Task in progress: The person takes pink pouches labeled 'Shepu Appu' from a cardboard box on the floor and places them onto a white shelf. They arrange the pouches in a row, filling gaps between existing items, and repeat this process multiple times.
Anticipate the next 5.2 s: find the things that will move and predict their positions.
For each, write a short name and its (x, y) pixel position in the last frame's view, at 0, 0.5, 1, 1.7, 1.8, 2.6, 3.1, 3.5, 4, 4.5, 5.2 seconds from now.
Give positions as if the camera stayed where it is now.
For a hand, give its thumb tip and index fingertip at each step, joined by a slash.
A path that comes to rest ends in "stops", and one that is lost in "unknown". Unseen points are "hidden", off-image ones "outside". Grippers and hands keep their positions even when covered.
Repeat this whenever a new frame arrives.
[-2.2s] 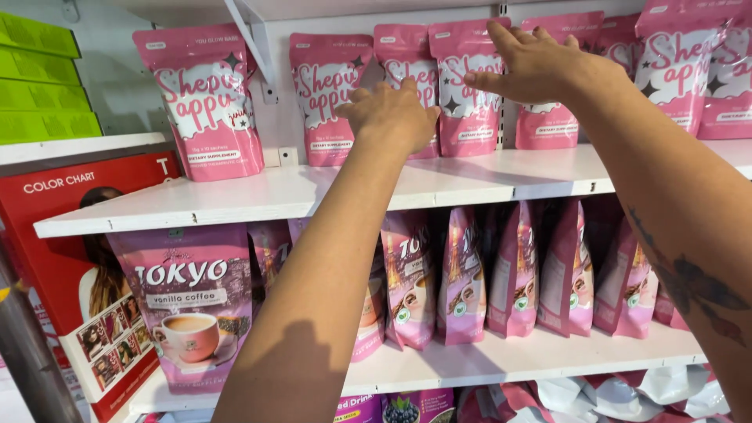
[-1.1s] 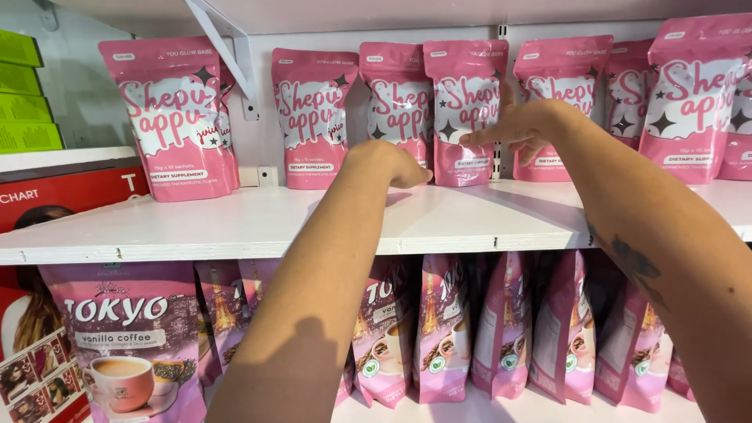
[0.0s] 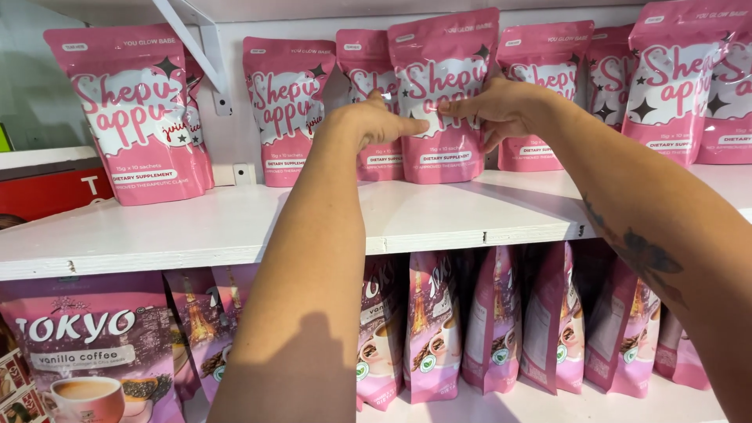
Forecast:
pink Shepu Appu pouch: (443, 99) (351, 87) (334, 92) (329, 98) (335, 102) (379, 110) (518, 245) (664, 386) outside outside outside
pink Shepu Appu pouch: (369, 101) (369, 101) (369, 101) (388, 106) (392, 109) (498, 125) outside outside outside outside outside
left hand: (431, 130)/(371, 94) (354, 116)/(338, 96) (336, 105)/(273, 73) (349, 115)/(283, 94) (348, 118)/(286, 93) (382, 131)/(350, 121) unknown
right hand: (439, 107)/(474, 94) (440, 72)/(441, 81) (405, 112)/(439, 96) (399, 113)/(429, 98) (405, 116)/(431, 97) (546, 90)/(546, 94) outside outside outside outside outside

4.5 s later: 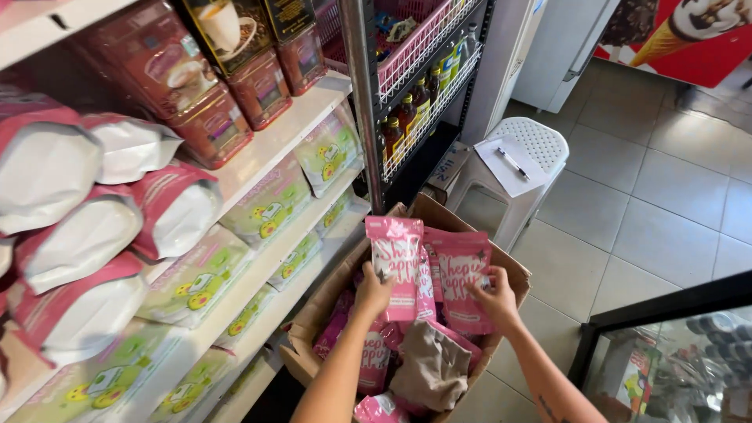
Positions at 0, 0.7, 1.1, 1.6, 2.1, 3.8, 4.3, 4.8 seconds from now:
pink Shepu Appu pouch: (396, 268) (402, 292) (391, 299) (394, 316) (363, 415) hidden hidden hidden
pink Shepu Appu pouch: (459, 280) (454, 285) (459, 283) (480, 286) (503, 334) hidden hidden hidden
left hand: (392, 278)/(374, 268) (398, 300)/(383, 293) (400, 301)/(380, 286) (396, 323)/(379, 294) (354, 366)/(328, 322) unknown
right hand: (467, 284)/(483, 272) (462, 284)/(468, 275) (455, 291)/(471, 273) (443, 308)/(455, 281) (409, 323)/(421, 278) unknown

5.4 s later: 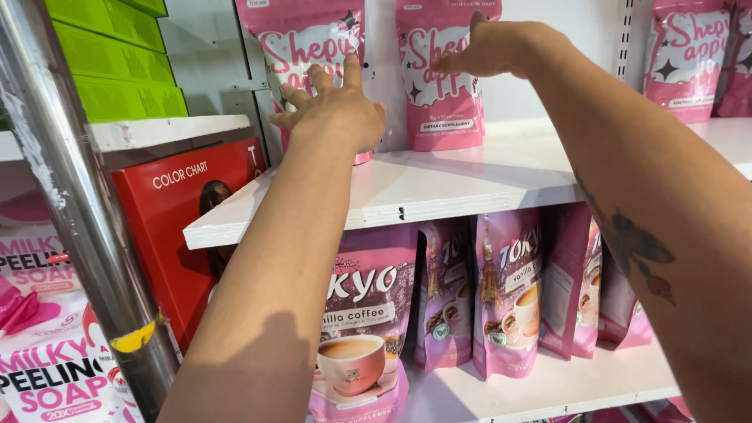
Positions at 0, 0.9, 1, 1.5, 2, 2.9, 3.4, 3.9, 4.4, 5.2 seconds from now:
pink Shepu Appu pouch: (308, 68) (308, 68) (308, 68) (312, 85) (318, 93) (380, 100) (601, 224) outside outside outside
pink Shepu Appu pouch: (444, 71) (444, 71) (444, 71) (447, 77) (441, 80) (525, 64) outside outside outside outside
left hand: (377, 107)/(350, 57) (348, 98)/(290, 47) (347, 97)/(277, 45) (324, 119)/(248, 74) (334, 102)/(287, 98) (337, 48)/(364, 67) unknown
right hand: (429, 64)/(488, 15) (442, 83)/(473, 55) (445, 79)/(469, 64) (448, 64)/(455, 71) (445, 63)/(453, 70) outside/(533, 15) unknown

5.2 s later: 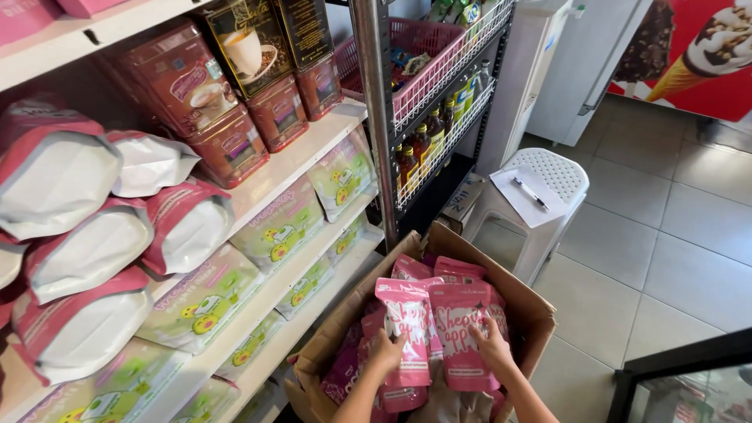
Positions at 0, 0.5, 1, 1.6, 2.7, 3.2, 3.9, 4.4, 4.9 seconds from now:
pink Shepu Appu pouch: (405, 331) (405, 328) (435, 361) (435, 361) hidden hidden hidden hidden hidden
pink Shepu Appu pouch: (464, 335) (459, 337) (486, 352) (486, 352) hidden hidden hidden hidden hidden
left hand: (406, 333)/(380, 327) (405, 324)/(381, 307) (406, 336)/(381, 292) unknown
right hand: (471, 324)/(484, 316) (455, 325)/(468, 304) (449, 306)/(467, 272) unknown

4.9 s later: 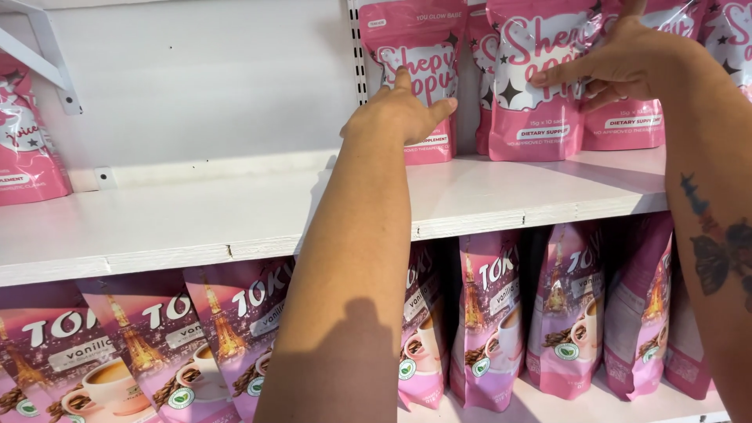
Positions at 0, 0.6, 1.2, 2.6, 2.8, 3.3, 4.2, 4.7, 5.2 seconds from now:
pink Shepu Appu pouch: (538, 78) (380, 44) (368, 57) (390, 63) (424, 60) (581, 318) outside outside outside
pink Shepu Appu pouch: (416, 80) (416, 80) (416, 80) (499, 58) (595, 16) outside outside outside outside
left hand: (455, 102)/(402, 68) (402, 71)/(348, 51) (399, 84)/(343, 77) (432, 63)/(395, 89) (456, 28)/(424, 62) unknown
right hand: (543, 80)/(608, 35) (467, 27)/(470, 36) (454, 76)/(449, 79) (544, 12)/(536, 13) outside outside outside outside outside

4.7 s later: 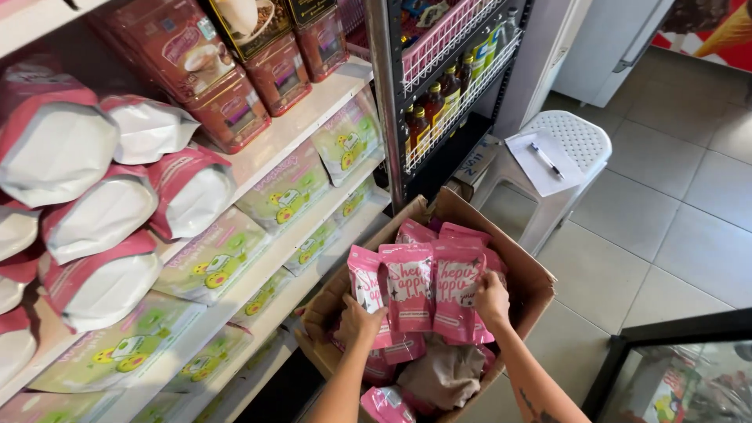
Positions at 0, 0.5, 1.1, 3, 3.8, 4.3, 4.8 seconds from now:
pink Shepu Appu pouch: (368, 294) (367, 308) (339, 349) hidden hidden hidden hidden
left hand: (387, 310)/(349, 299) (398, 307)/(370, 286) (390, 324)/(364, 282) unknown
right hand: (478, 277)/(482, 276) (459, 280)/(471, 262) (439, 308)/(452, 273) unknown

